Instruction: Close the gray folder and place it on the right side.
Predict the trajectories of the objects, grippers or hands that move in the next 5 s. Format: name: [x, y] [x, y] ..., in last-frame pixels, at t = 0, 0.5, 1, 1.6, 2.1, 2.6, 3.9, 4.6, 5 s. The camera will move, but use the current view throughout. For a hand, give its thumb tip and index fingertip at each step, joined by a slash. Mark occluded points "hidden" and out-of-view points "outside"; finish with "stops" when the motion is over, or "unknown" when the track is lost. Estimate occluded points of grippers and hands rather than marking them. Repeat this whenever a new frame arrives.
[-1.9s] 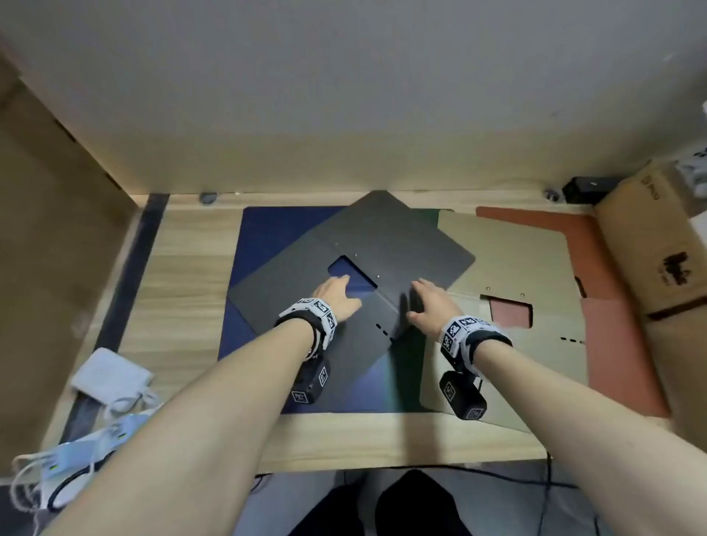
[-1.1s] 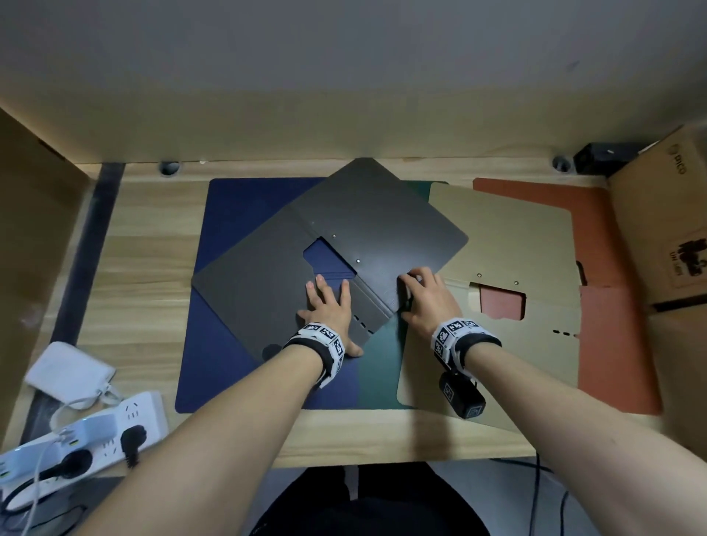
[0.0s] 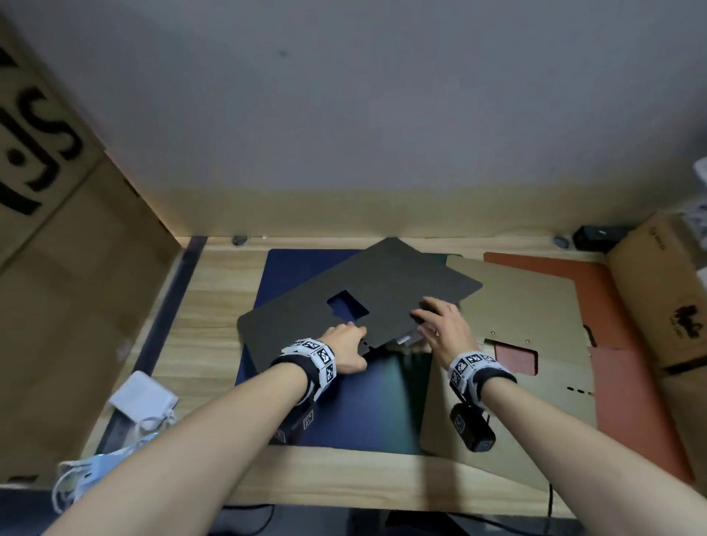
gray folder: [359, 304] [343, 279] [358, 309] [385, 350] [392, 365] [389, 356] [397, 346] [452, 348] [444, 357]
left hand: [356, 362]/[358, 336] [306, 264]/[320, 265] [326, 242]/[314, 242] [357, 276]/[351, 272] [363, 294]/[356, 284] [332, 325]/[329, 306] [343, 338]/[332, 347] [461, 331]/[447, 351] [412, 386]/[394, 373]
right hand: [419, 330]/[414, 314] [403, 242]/[399, 242] [453, 263]/[446, 236] [460, 272]/[453, 273] [455, 293]/[450, 285] [443, 341]/[440, 311] [437, 388]/[448, 361] [513, 351]/[507, 368] [504, 379]/[498, 368]

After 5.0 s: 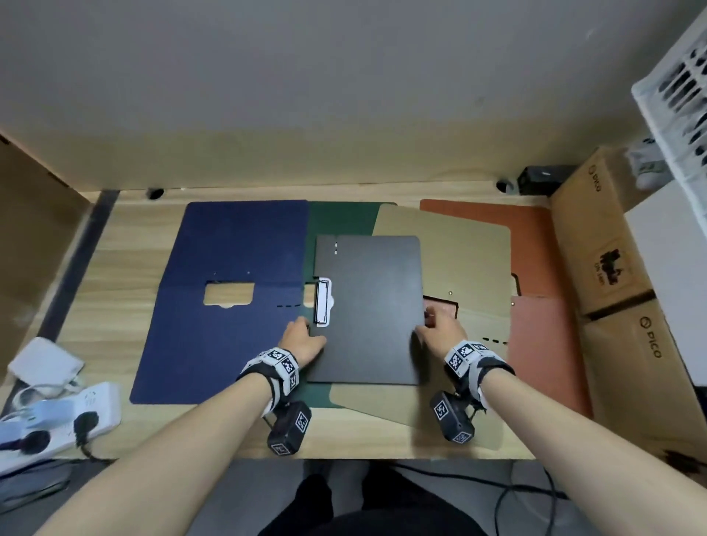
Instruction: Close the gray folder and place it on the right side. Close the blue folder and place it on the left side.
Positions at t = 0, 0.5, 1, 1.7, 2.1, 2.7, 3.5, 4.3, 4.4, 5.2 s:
gray folder: [368, 309] [405, 297] [414, 300] stops
blue folder: [226, 298] [226, 298] [226, 298] [226, 298] [255, 306] [297, 297] [287, 260] [268, 281] [270, 303] [274, 337]
left hand: [323, 341]/[309, 328] [360, 324]/[349, 315] [364, 328]/[363, 317] [206, 296]/[213, 292] [189, 304]/[191, 291] [268, 328]/[264, 295] [196, 317]/[236, 294] [168, 189]/[157, 200] [181, 215]/[161, 225] [197, 259]/[196, 249]
right hand: [418, 331]/[414, 320] [443, 328]/[460, 313] [456, 328]/[469, 315] [323, 291]/[328, 275] [279, 277]/[296, 286] [332, 289]/[346, 308] [342, 297]/[352, 255] [296, 172]/[306, 185] [294, 194]/[304, 209] [291, 254]/[302, 240]

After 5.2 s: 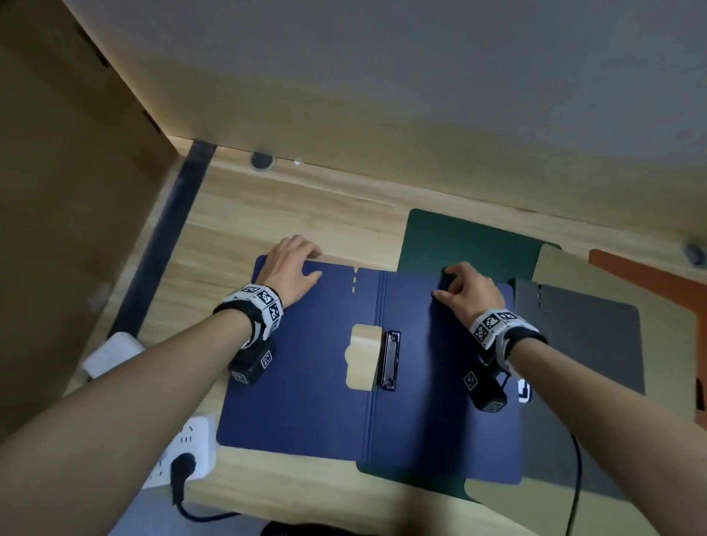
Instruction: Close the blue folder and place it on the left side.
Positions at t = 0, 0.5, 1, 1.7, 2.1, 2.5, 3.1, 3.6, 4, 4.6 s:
blue folder: [371, 367] [379, 372] [373, 332] [376, 311] [468, 369] [447, 329] [436, 317] [561, 372] [597, 399] [594, 396]
left hand: [319, 272]/[318, 257] [258, 334]/[244, 348] [256, 301]/[250, 310] [279, 239]/[275, 234] [451, 260]/[433, 282] [372, 318]/[370, 318] [377, 329]/[360, 316] [493, 385]/[477, 377] [536, 413]/[515, 393] [532, 403]/[506, 371]
right hand: [434, 291]/[447, 274] [421, 377]/[432, 327] [387, 374]/[401, 308] [409, 323]/[429, 278] [488, 334]/[481, 331] [501, 348]/[497, 341] [466, 360]/[489, 337] [589, 413]/[613, 391] [616, 434]/[633, 414] [611, 432]/[643, 409]

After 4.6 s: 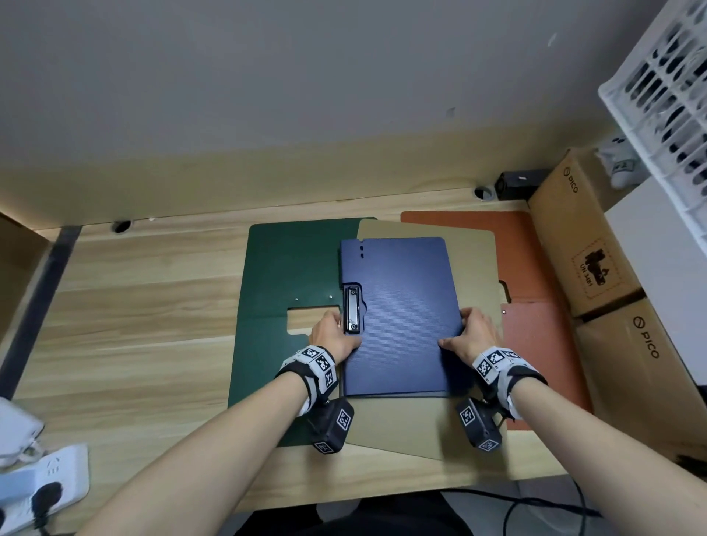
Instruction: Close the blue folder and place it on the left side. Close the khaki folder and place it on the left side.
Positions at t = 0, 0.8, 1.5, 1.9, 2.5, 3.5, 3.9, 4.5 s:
blue folder: [403, 316] [328, 303] [209, 316] [205, 315] [196, 314] [167, 318] stops
khaki folder: [475, 282] [475, 282] [475, 282] [475, 282] [475, 282] [406, 343] [364, 340] [289, 189]
left hand: [360, 340]/[341, 323] [276, 327]/[263, 313] [144, 342]/[135, 329] [139, 335]/[121, 322] [161, 311]/[147, 284] [350, 318]/[339, 313] [312, 289]/[309, 278] [265, 133]/[268, 116]
right hand: [436, 344]/[461, 318] [355, 329]/[375, 318] [213, 329]/[236, 304] [202, 332]/[231, 307] [278, 316]/[284, 299] [389, 364]/[390, 349] [383, 314]/[380, 315] [360, 125]/[352, 109]

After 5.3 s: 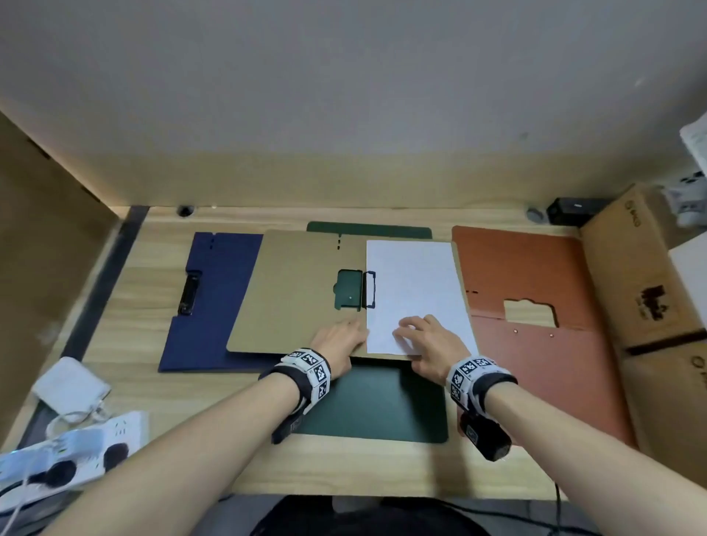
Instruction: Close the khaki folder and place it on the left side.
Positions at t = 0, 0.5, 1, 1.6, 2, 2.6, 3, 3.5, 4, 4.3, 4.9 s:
khaki folder: [353, 296] [348, 297] [342, 297] [338, 293] [337, 299] [439, 306] [477, 297] [460, 307] [391, 309] [295, 296] [208, 290]
left hand: [340, 354]/[359, 342] [339, 360]/[355, 349] [257, 317]/[244, 288] [258, 299]/[245, 282] [248, 278]/[247, 261] [382, 253]/[394, 235] [436, 300]/[440, 278] [406, 336]/[404, 326] [338, 331]/[330, 316] [256, 319]/[253, 304] [179, 320]/[183, 302]
right hand: [420, 363]/[398, 340] [380, 349]/[386, 337] [359, 336]/[378, 289] [357, 336]/[378, 288] [364, 320]/[387, 281] [446, 293]/[434, 307] [526, 281]/[507, 289] [492, 336]/[494, 332] [424, 337]/[448, 336] [342, 322]/[367, 318] [260, 320]/[284, 319]

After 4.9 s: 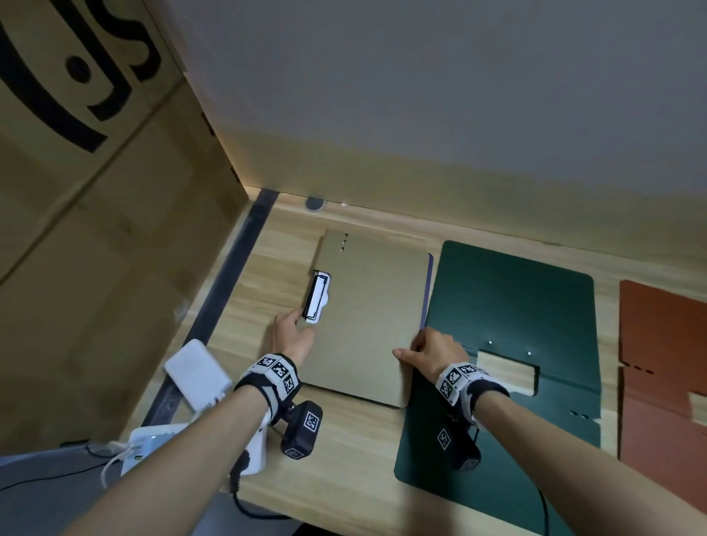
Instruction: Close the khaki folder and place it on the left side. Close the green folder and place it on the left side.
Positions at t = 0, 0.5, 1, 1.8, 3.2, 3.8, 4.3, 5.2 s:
khaki folder: [367, 317] [374, 323] [381, 326] stops
green folder: [508, 376] [508, 376] [496, 394] [484, 362] [462, 344] [472, 351] [472, 350] [507, 361]
left hand: [310, 330]/[311, 309] [323, 321]/[319, 298] [450, 362]/[444, 358] [539, 333]/[532, 318] [485, 445]/[501, 438] [395, 338]/[392, 315] [380, 309]/[371, 292] [560, 329]/[565, 293]
right hand: [393, 350]/[415, 353] [452, 349]/[458, 357] [512, 434]/[510, 413] [643, 367]/[634, 352] [563, 482]/[546, 438] [509, 413]/[532, 360] [502, 409]/[527, 356] [573, 382]/[564, 392]

